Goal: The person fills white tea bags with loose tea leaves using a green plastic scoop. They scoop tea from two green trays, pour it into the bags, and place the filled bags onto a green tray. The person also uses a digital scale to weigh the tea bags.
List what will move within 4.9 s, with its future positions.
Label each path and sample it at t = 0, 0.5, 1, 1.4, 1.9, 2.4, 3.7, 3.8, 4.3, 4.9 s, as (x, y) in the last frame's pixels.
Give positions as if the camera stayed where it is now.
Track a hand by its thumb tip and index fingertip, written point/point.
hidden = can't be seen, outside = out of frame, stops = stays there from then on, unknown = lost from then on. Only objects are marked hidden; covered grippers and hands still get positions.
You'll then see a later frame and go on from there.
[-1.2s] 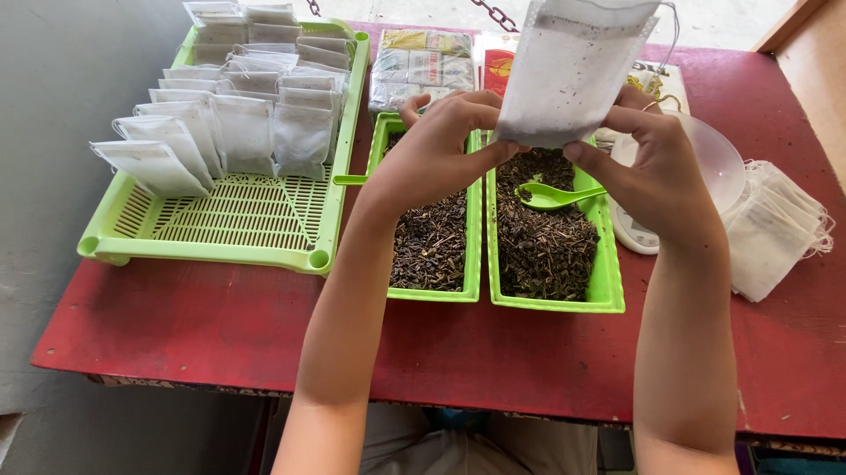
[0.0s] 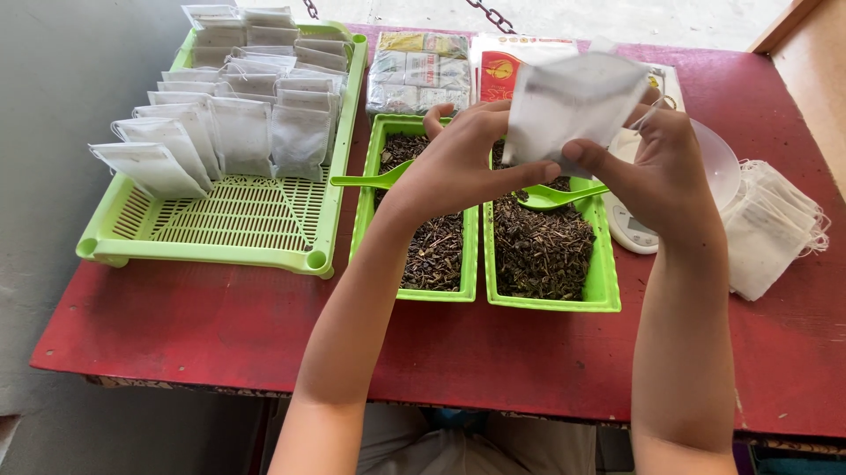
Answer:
white drawstring tea bag: (568, 106) (555, 127) (562, 152) (556, 172) (524, 174) (528, 180) (522, 170) (520, 170) (537, 158) (520, 147)
left hand: (559, 173)/(531, 165) (548, 154)/(528, 158) (544, 177)/(542, 160) (559, 176)/(539, 146) (516, 149)/(518, 145) (532, 166)/(522, 124) (534, 171)/(510, 145) (521, 154)/(511, 147) (556, 219)/(544, 117) (496, 192)/(476, 162)
right hand: (566, 146)/(577, 134) (559, 148)/(564, 139) (552, 171)/(542, 130) (554, 156)/(565, 137) (579, 154)/(553, 145) (531, 164)/(551, 166) (544, 145)/(554, 139) (544, 147)/(558, 143) (574, 126)/(584, 119) (588, 165)/(587, 132)

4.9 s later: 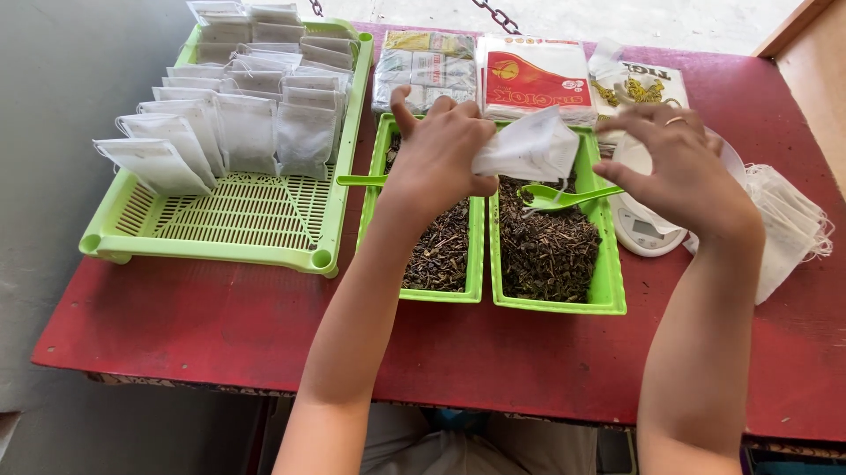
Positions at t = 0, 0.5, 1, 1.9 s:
white drawstring tea bag: (526, 149) (516, 153) (519, 158) (512, 161)
green plastic scoop: (556, 199) (556, 198) (560, 172) (565, 183)
left hand: (501, 193)/(481, 164) (490, 198)/(471, 165) (490, 203)/(471, 174) (483, 198)/(463, 178)
right hand: (594, 167)/(593, 134) (604, 192)/(605, 188) (579, 147)/(589, 138) (590, 154)/(599, 147)

